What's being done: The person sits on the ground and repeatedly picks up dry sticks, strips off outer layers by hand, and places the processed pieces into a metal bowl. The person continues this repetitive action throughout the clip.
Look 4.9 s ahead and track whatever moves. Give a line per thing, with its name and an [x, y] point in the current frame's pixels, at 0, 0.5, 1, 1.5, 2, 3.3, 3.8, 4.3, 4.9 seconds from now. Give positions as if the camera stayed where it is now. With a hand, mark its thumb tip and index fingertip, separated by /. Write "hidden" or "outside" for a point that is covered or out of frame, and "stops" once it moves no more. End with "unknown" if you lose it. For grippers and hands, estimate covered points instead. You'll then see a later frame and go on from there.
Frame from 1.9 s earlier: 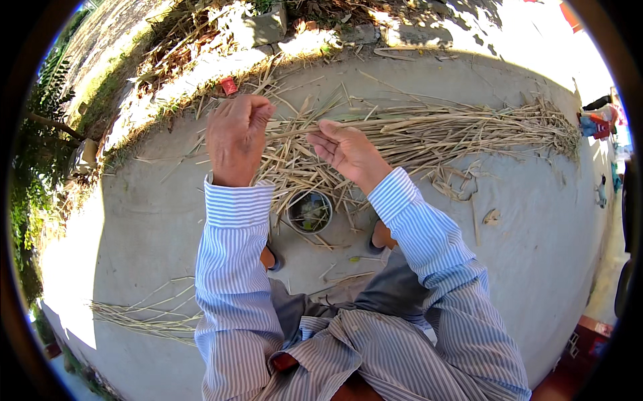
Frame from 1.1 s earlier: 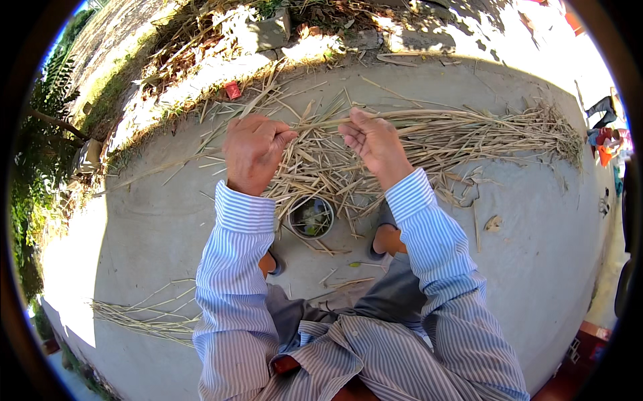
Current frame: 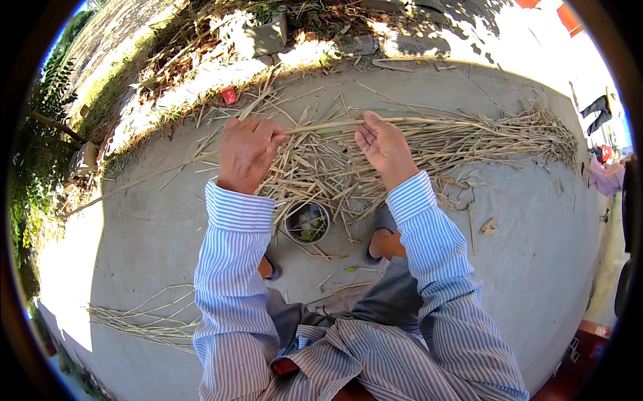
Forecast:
long dry reed stalk: [321, 126] [327, 126] [306, 124] [315, 125] [311, 117] [300, 135] [296, 136] [308, 117] [315, 130]
left hand: [284, 141]/[279, 132] [302, 134]/[298, 130] [273, 139]/[263, 129] [251, 117]/[233, 112] [198, 146]/[190, 142] [270, 128]/[261, 123] [210, 112]/[185, 100] [180, 147]/[171, 142] [241, 117]/[236, 115]
right hand: [368, 112]/[361, 116] [367, 109]/[360, 118] [359, 109]/[355, 118] [356, 110]/[352, 119] [376, 105]/[370, 111] [334, 119]/[330, 130] [326, 123]/[322, 132] [376, 107]/[366, 112] [345, 106]/[342, 112]

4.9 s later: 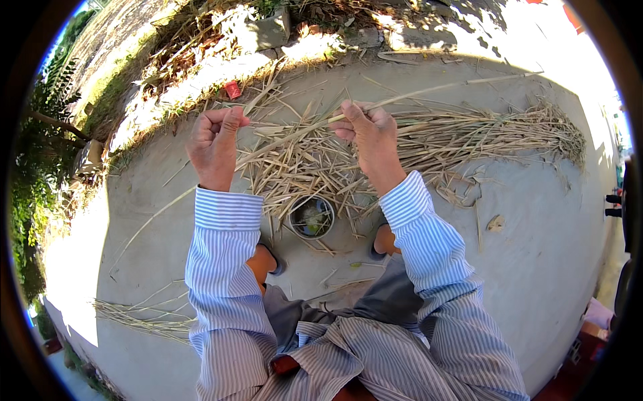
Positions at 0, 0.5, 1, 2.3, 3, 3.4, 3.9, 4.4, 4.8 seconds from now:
long dry reed stalk: [316, 125] [319, 132] [314, 125] [323, 118] [325, 125] [316, 123] [323, 124] [340, 113] [318, 116]
left hand: [241, 113]/[236, 111] [231, 109]/[229, 111] [285, 149]/[279, 142] [286, 139]/[279, 133] [221, 119]/[208, 116] [282, 149]/[277, 142] [236, 132]/[221, 129] [237, 174]/[234, 169] [280, 139]/[277, 135]
right hand: [347, 101]/[345, 107] [339, 109]/[338, 114] [358, 92]/[360, 98] [344, 101]/[340, 103] [352, 102]/[353, 108] [350, 92]/[354, 103] [358, 93]/[363, 104] [388, 84]/[384, 96] [307, 115]/[308, 127]

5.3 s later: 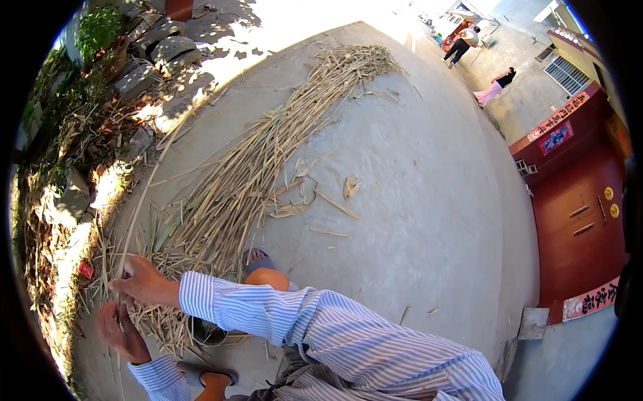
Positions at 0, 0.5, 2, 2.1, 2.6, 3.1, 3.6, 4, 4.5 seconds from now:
long dry reed stalk: [123, 263] [120, 270] [120, 276] [119, 276] [120, 292] [116, 299] [112, 296] [112, 297] [113, 309]
left hand: [116, 309]/[111, 304] [117, 299]/[112, 297] [84, 336]/[87, 337] [81, 335]/[81, 340] [105, 319]/[109, 318] [113, 328]/[116, 329] [112, 306]/[106, 307] [112, 306]/[106, 306] [118, 312]/[113, 312]
right hand: [114, 285]/[123, 289] [117, 281]/[118, 278] [124, 234]/[131, 232] [127, 230]/[133, 227] [125, 229]/[126, 226] [121, 241]/[121, 236] [113, 267]/[115, 267] [121, 249]/[123, 250] [115, 270]/[118, 272]

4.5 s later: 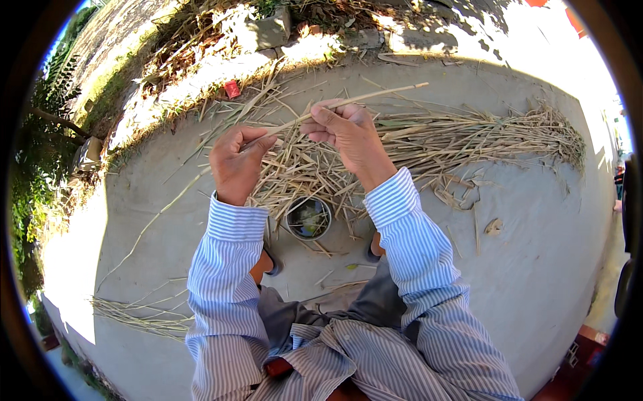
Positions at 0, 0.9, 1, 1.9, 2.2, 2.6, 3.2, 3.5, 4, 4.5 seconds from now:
long dry reed stalk: [271, 133] [261, 155] [261, 152] [274, 128] [282, 132] [296, 136] [242, 119] [227, 150] [231, 145] [212, 146]
left hand: [271, 139]/[265, 135] [205, 122]/[193, 120] [232, 136]/[221, 129] [267, 139]/[257, 127] [237, 122]/[234, 119] [257, 130]/[256, 130] [232, 134]/[223, 132] [299, 129]/[290, 118] [307, 121]/[301, 117] [276, 124]/[266, 114]
right hand: [319, 107]/[312, 111] [333, 111]/[331, 113] [335, 108]/[332, 112] [332, 104]/[330, 110] [333, 103]/[335, 111] [328, 105]/[331, 115] [370, 89]/[362, 96] [329, 107]/[326, 110] [334, 111]/[331, 110] [356, 101]/[349, 102]

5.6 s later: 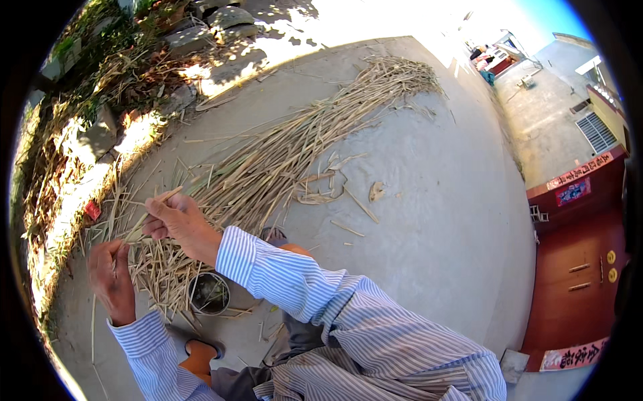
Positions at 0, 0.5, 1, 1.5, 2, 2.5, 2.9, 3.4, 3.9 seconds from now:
long dry reed stalk: [119, 256] [101, 254] [93, 267] [103, 324] outside outside hidden hidden hidden
left hand: [119, 248]/[114, 249] [94, 250]/[89, 249] [96, 271]/[92, 280] [110, 327]/[105, 329] outside outside [112, 319]/[106, 314] [208, 296]/[196, 285] [213, 306]/[212, 300]
right hand: [149, 200]/[149, 211] [151, 190]/[150, 200] [148, 190]/[146, 200] [139, 205]/[139, 216] [151, 196]/[152, 196] [147, 220]/[147, 217] [205, 147]/[196, 143] [295, 190]/[293, 192] [284, 207]/[283, 209]

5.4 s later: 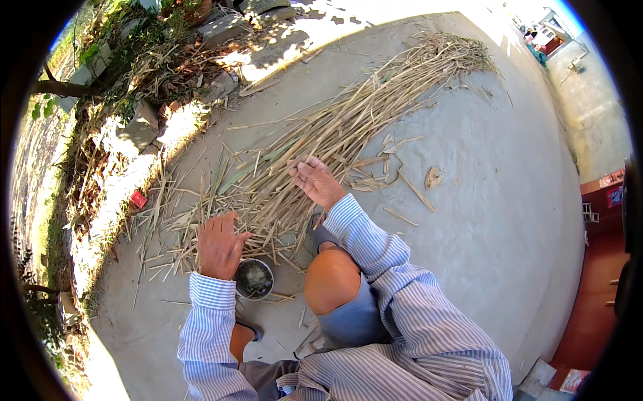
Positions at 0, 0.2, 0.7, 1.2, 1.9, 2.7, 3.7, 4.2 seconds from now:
long dry reed stalk: [327, 140] [326, 141] [339, 150] [323, 144] [183, 189] [183, 202] [181, 194] [175, 212]
left hand: [248, 234]/[234, 217] [254, 238]/[240, 229] [252, 237]/[249, 231] [187, 237]/[186, 232] [147, 274]/[136, 268] [114, 267]/[118, 270] [152, 262]/[143, 259] [145, 256]/[138, 255]
right hand: [302, 165]/[300, 162] [302, 167]/[297, 160] [321, 168]/[310, 169] [315, 150]/[308, 148] [208, 145]/[208, 146] [176, 188]/[191, 195] [194, 163]/[202, 168] [173, 189]/[189, 188]

